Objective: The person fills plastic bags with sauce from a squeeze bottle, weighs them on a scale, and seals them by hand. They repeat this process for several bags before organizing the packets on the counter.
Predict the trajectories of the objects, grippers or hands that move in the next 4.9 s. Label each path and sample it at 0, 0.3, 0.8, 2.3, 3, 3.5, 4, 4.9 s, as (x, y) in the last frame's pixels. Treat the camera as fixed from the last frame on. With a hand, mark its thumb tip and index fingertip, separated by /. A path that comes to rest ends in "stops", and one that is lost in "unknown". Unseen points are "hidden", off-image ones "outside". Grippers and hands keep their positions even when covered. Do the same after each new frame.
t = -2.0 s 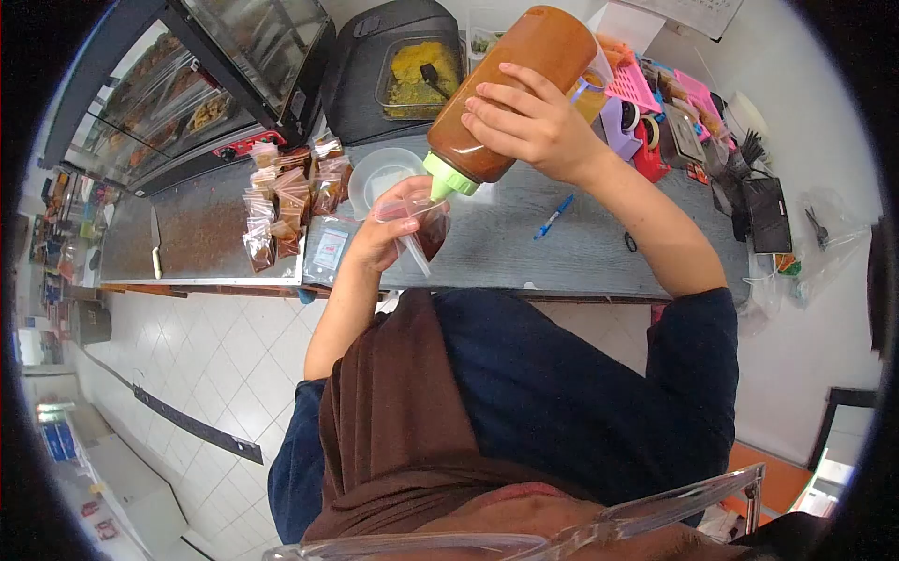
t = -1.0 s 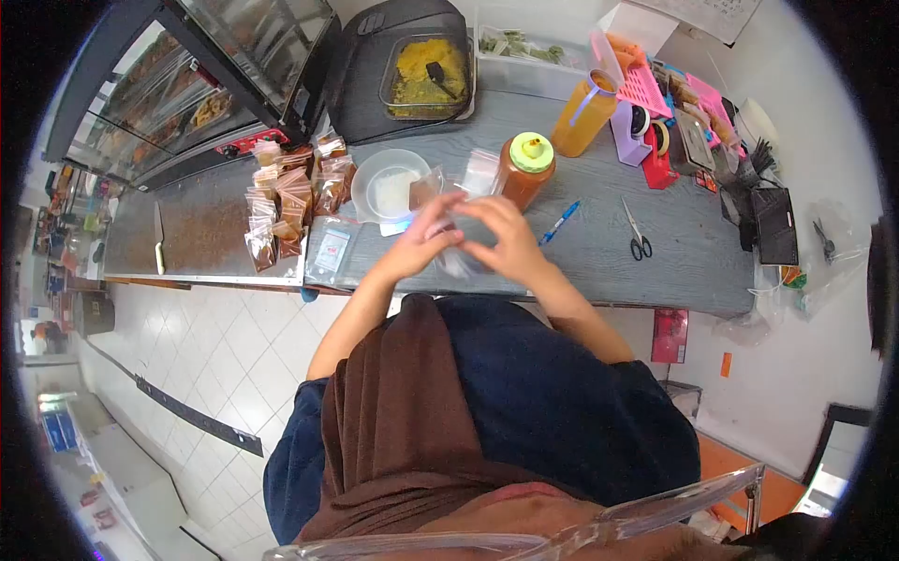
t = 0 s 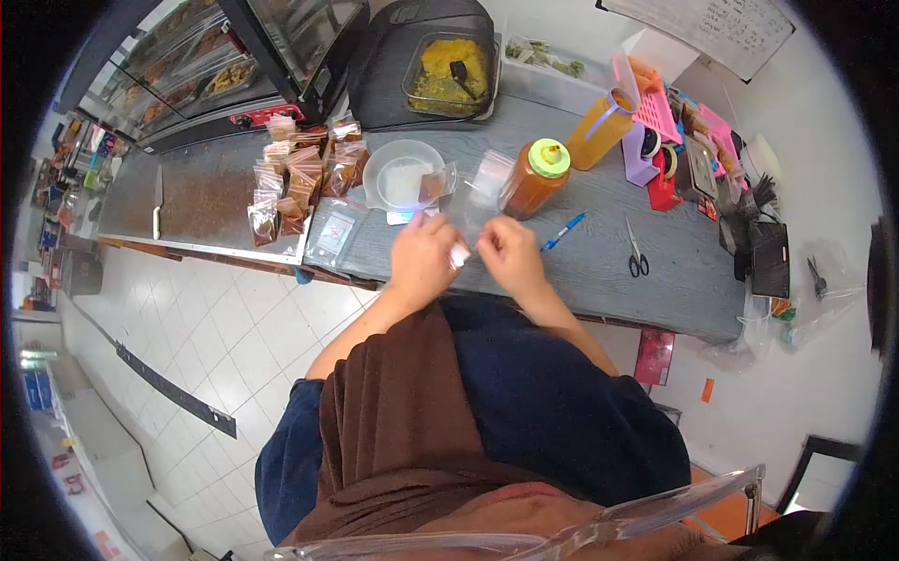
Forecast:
bunch of empty plastic bags: (458, 255) (465, 263) (431, 235) (445, 249) (375, 208) (383, 222) (366, 229) (303, 186)
small zip bag: (437, 184) (437, 184) (437, 184) hidden (437, 184) (421, 200) (408, 219) (310, 178)
small zip bag: (465, 229) (457, 221) (450, 222) (446, 216) (387, 200) (374, 198) (374, 198) (377, 207)
left hand: (456, 247)/(454, 241) (472, 258)/(472, 241) (468, 245)/(456, 200) (453, 224)/(459, 181) (390, 210)/(373, 187) (411, 212)/(408, 212) (387, 213)/(387, 213) (313, 183)/(302, 169)
right hand: (480, 237)/(485, 236) (479, 243)/(473, 225) (511, 186)/(558, 163) (534, 176)/(527, 131) (459, 182)/(446, 170) (417, 206)/(414, 187) (418, 204)/(408, 208) (370, 212)/(379, 194)

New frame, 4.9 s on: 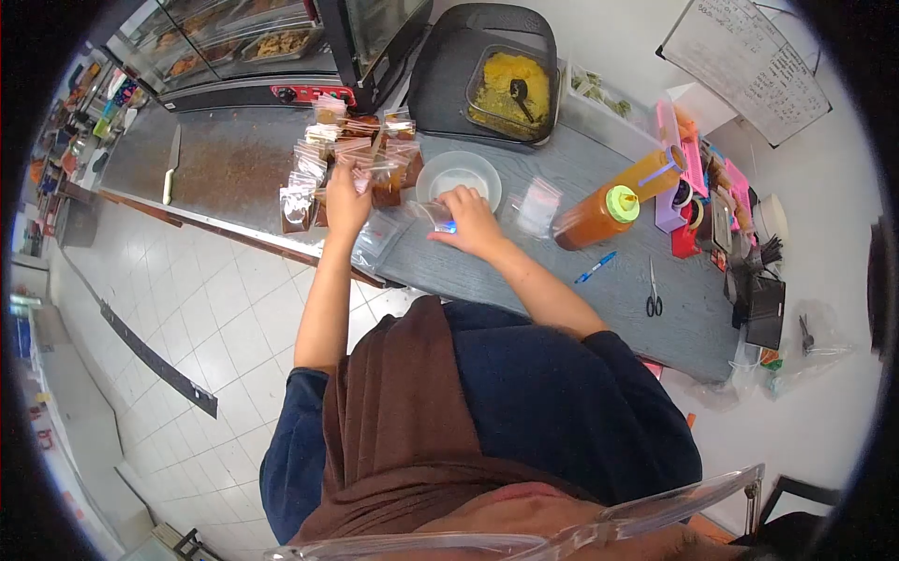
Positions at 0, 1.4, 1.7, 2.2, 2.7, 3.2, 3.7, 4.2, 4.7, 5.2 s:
bunch of empty plastic bags: (361, 181) (359, 228) (395, 264) (464, 292) (506, 249) (498, 290) (498, 235) (529, 267) (522, 265) (534, 273)
small zip bag: (428, 215) (385, 207) (386, 190) stops
small zip bag: hidden hidden hidden (484, 259) (542, 262) (530, 283) (568, 237) (566, 239) (556, 251) (564, 265)
left hand: (372, 180)/(362, 163) (371, 210)/(363, 199) (381, 227)/(382, 198) (485, 267)/(502, 228) (505, 207)/(508, 190) (520, 245)/(537, 251) (515, 223)/(507, 207) (553, 262)/(549, 258) (530, 255)/(522, 259) (547, 277)/(563, 240)
right hand: (432, 223)/(442, 206) (380, 194)/(406, 198) (393, 227)/(401, 217) (490, 256)/(488, 247) (550, 273)/(548, 267) (538, 266)/(535, 258) (561, 248)/(565, 246) (550, 263)/(550, 260) (554, 262)/(559, 256) (567, 261)/(594, 245)

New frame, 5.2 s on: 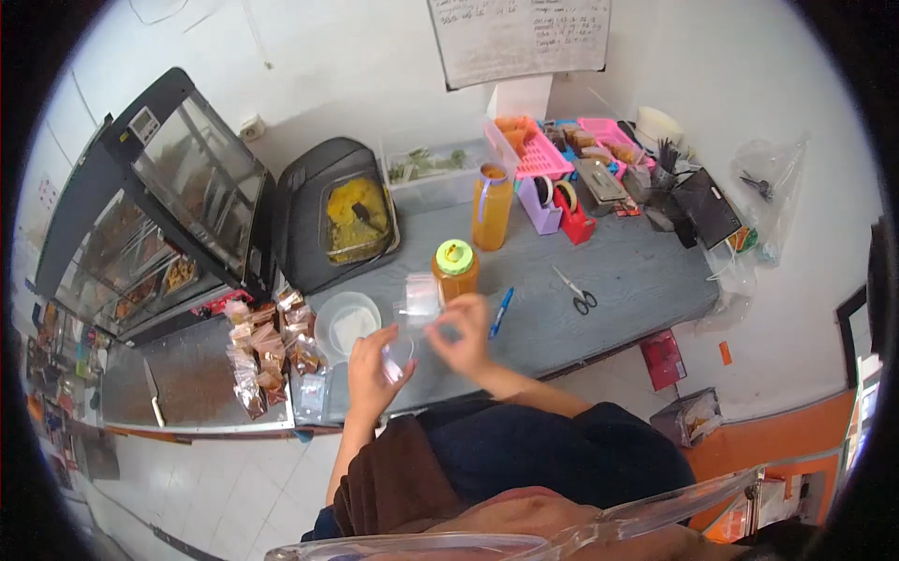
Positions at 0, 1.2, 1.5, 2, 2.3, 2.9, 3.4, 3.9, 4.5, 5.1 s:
sauce squeeze bottle with green cap: (455, 275) (406, 246) (415, 251) (441, 277) (442, 282) (438, 283) (438, 283) (438, 283) (430, 274) (397, 256)
bunch of empty plastic bags: (392, 369) (366, 387) (367, 381) (346, 319) (378, 354) (339, 364) (368, 366) (400, 368) (385, 379) (374, 394)
small zip bag: (402, 351) (373, 371) (375, 363) (354, 319) (361, 322) stops
small zip bag: hidden hidden hidden hidden hidden (372, 328) (378, 341) (394, 339) (378, 347) (370, 368)
left hand: (412, 364)/(395, 331) (358, 356)/(366, 316) (357, 354)/(365, 317) (362, 323)/(349, 300) (377, 334)/(365, 302) (349, 338)/(337, 332) (379, 350)/(373, 349) (407, 359)/(396, 345) (394, 358)/(376, 331) (374, 370)/(365, 324)
right hand: (428, 339)/(439, 312) (409, 260)/(388, 255) (418, 254)/(390, 247) (429, 300)/(451, 256) (434, 299)/(455, 262) (387, 332)/(393, 323) (387, 357)/(391, 350) (406, 349)/(395, 332) (421, 305)/(443, 256) (402, 267)/(380, 267)

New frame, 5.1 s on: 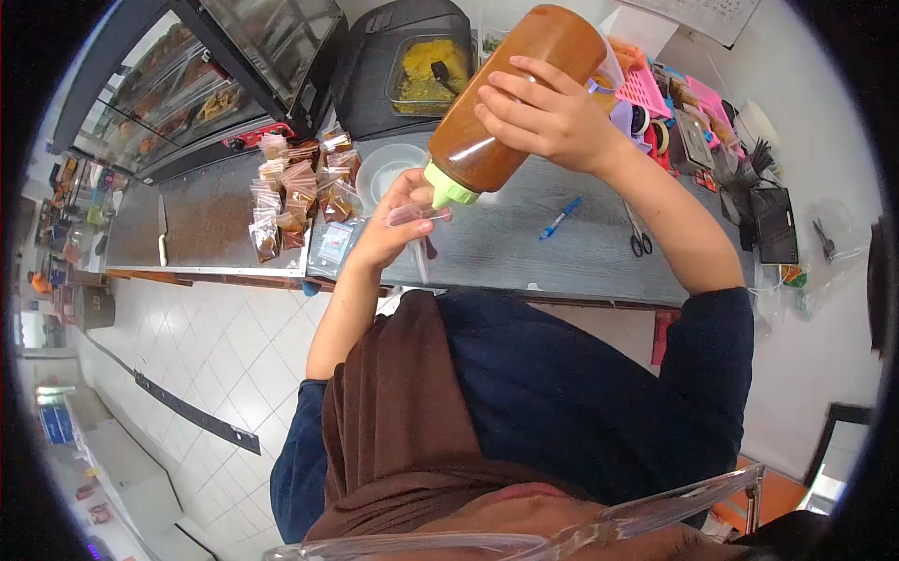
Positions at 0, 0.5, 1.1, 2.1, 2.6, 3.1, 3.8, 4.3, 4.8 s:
sauce squeeze bottle with green cap: (513, 104) (519, 106) (530, 157) stops
bunch of empty plastic bags: (420, 257) (418, 248) (381, 185) (377, 215) (364, 230) (328, 251) (343, 227) (330, 235) (306, 245)
small zip bag: (424, 173) (424, 173) (424, 173) (414, 195) (393, 210) (355, 232) (309, 213) (309, 213) hidden
small zip bag: (423, 226) (430, 228) (394, 178) (382, 191) (377, 197) (377, 197) (373, 213) (383, 220) (346, 226)
left hand: (433, 228)/(433, 175) (427, 218)/(435, 170) (402, 190)/(382, 159) (394, 190)/(394, 188) (379, 207)/(378, 204) (337, 230)/(334, 228) (364, 219)/(361, 209) (348, 214)/(349, 216) (315, 224)/(310, 220)
right hand: (510, 120)/(485, 110) (521, 119)/(493, 101) (510, 168)/(552, 135) (415, 190)/(409, 185) (393, 198)/(389, 198) (353, 220)/(389, 215) (366, 207)/(367, 203) (375, 205)/(370, 212) (315, 220)/(331, 213)

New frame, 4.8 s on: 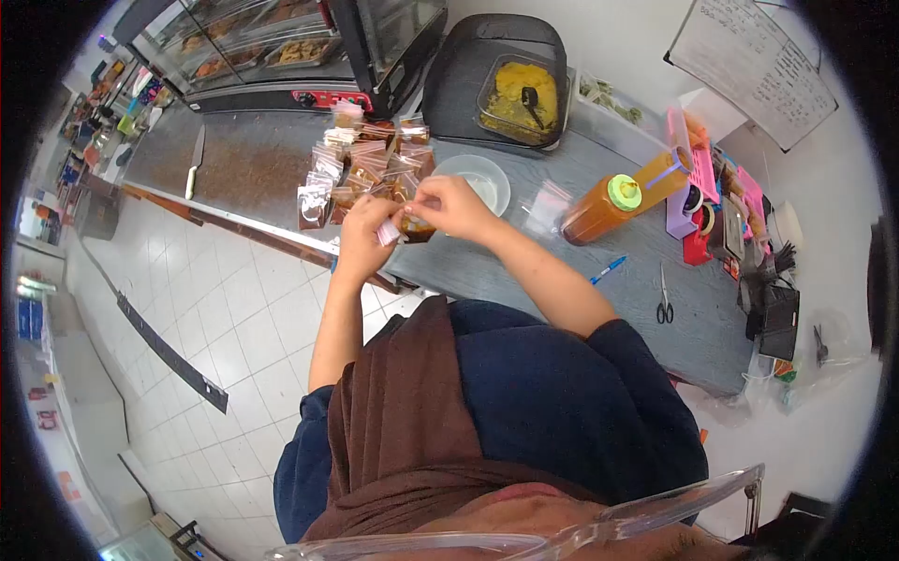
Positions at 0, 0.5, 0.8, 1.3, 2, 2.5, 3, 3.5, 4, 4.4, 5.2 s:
sauce squeeze bottle with green cap: (601, 210) (601, 210) (601, 210) (601, 210) (601, 210) (601, 210) (604, 208) (630, 176) (648, 150) (634, 149) (608, 221)
bunch of empty plastic bags: (388, 233) (398, 263) (432, 279) (500, 256) (515, 268) (533, 279) (517, 259) (512, 281) (506, 276) (507, 260) (518, 257)
small zip bag: (413, 222) (352, 193) stops
small zip bag: hidden hidden (452, 245) (511, 238) (520, 244) (527, 249) (519, 249) (508, 241) (512, 248) (513, 237) (498, 201)
left hand: (403, 215)/(400, 209) (390, 223)/(393, 201) (450, 245)/(462, 221) (522, 249)/(517, 244) (538, 262)/(534, 256) (541, 275)/(536, 267) (544, 275)/(540, 228) (537, 268)/(540, 215) (528, 252)/(543, 207) (528, 232)/(542, 199) (537, 247)/(543, 201)
right hand: (406, 210)/(421, 208) (396, 227)/(400, 219) (460, 240)/(457, 232) (518, 257)/(520, 253) (542, 266)/(546, 259) (547, 270)/(550, 251) (591, 217)/(639, 214) (629, 194)/(618, 177) (652, 167)/(629, 146) (636, 163)/(617, 137) (571, 246)/(599, 220)

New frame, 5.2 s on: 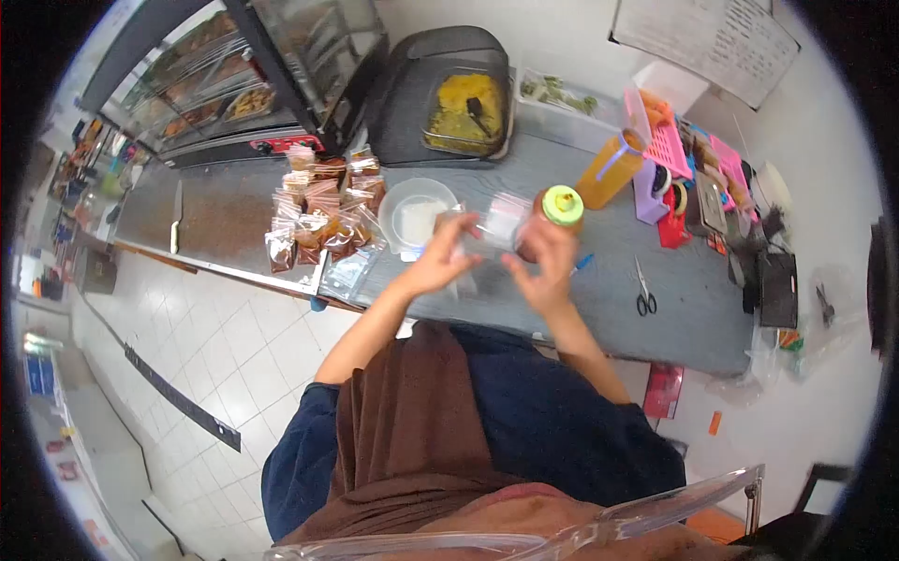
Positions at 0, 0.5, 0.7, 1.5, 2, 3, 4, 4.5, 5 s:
sauce squeeze bottle with green cap: (549, 222) (549, 222) (549, 222) (549, 222) (546, 217) (547, 154) (561, 214) stops
bunch of empty plastic bags: (458, 276) (421, 269) (442, 290) (465, 310) (449, 273) (428, 297) (404, 242) (414, 247) (396, 257)
small zip bag: (447, 220) (447, 220) (447, 220) (447, 220) (447, 220) (447, 220) (447, 220) (433, 220) (436, 246)
small zip bag: hidden (452, 253) (453, 262) (476, 276) (469, 265) (444, 279) (411, 233) hidden hidden
left hand: (476, 263)/(476, 215) (437, 264)/(428, 238) (461, 285)/(447, 266) (480, 300)/(484, 275) (481, 288)/(474, 241) (441, 273)/(456, 220) (418, 245)/(403, 222) (427, 244)/(416, 226) (418, 240)/(420, 241)
right hand: (507, 257)/(530, 225) (467, 264)/(471, 256) (458, 272)/(466, 267) (483, 287)/(477, 259) (521, 230)/(561, 206) (539, 180)/(511, 163) (557, 222)/(609, 213) (439, 226)/(435, 218) (441, 237)/(433, 235)

